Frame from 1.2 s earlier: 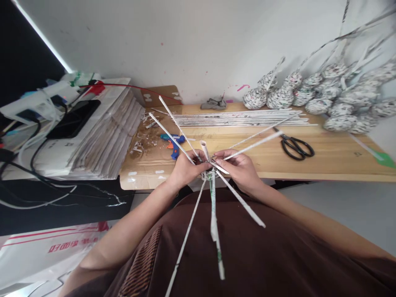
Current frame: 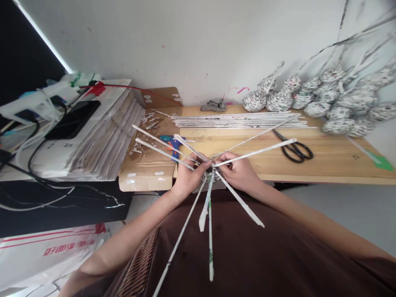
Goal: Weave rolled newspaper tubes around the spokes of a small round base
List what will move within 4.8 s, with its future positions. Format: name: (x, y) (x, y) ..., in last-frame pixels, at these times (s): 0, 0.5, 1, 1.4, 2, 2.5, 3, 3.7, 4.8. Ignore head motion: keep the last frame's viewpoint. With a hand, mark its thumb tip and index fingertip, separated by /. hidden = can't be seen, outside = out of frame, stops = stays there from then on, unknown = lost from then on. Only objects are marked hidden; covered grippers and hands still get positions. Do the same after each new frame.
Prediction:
left hand: (211, 162)/(209, 163) (214, 165)/(213, 158) (213, 172)/(212, 161) (203, 176)/(208, 156) (212, 167)/(208, 165) (213, 165)/(210, 165) (209, 168)/(213, 167) (218, 167)/(216, 162) (216, 163)/(208, 161)
right hand: (217, 162)/(218, 166) (221, 162)/(220, 165) (216, 164)/(212, 164) (212, 164)/(210, 165) (214, 168)/(210, 168) (217, 160)/(213, 156) (217, 150)/(217, 153) (218, 149)/(215, 155) (228, 160)/(232, 167)

